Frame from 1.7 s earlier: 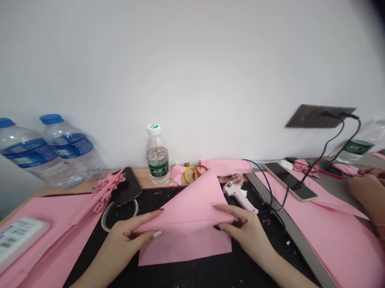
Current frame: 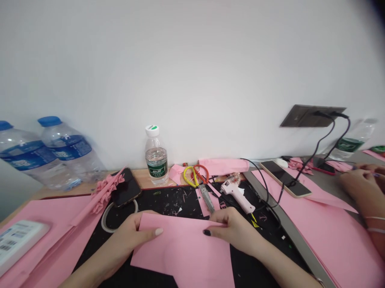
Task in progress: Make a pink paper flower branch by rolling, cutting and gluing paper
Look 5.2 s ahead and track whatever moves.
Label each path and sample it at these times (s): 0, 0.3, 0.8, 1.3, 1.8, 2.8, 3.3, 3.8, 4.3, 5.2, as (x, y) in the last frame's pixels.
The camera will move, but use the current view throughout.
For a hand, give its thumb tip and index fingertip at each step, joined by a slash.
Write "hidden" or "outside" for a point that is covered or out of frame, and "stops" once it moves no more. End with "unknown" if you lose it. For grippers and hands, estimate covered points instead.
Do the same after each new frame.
pink paper sheet: (188, 246) (190, 245) (187, 254) (184, 255) (182, 254) (196, 251) (208, 239) (179, 239) (175, 237) (197, 224)
left hand: (166, 230)/(166, 227) (160, 223)/(165, 218) (176, 221)/(172, 232) (178, 221)/(176, 232) (172, 220)/(170, 230) (161, 225)/(155, 234) (148, 214)/(145, 223) unknown
right hand: (205, 231)/(213, 239) (209, 228)/(223, 232) (201, 232)/(209, 234) (203, 221)/(205, 227) (211, 221)/(212, 225) (217, 213)/(232, 218) (224, 207)/(237, 215) (201, 227)/(208, 234) (202, 242)/(193, 206) (216, 196)/(218, 184)

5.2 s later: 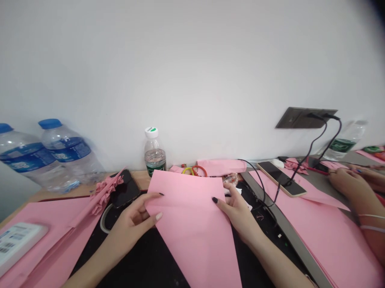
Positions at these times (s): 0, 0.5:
right hand: (214, 196)/(216, 184) (211, 218)/(207, 199)

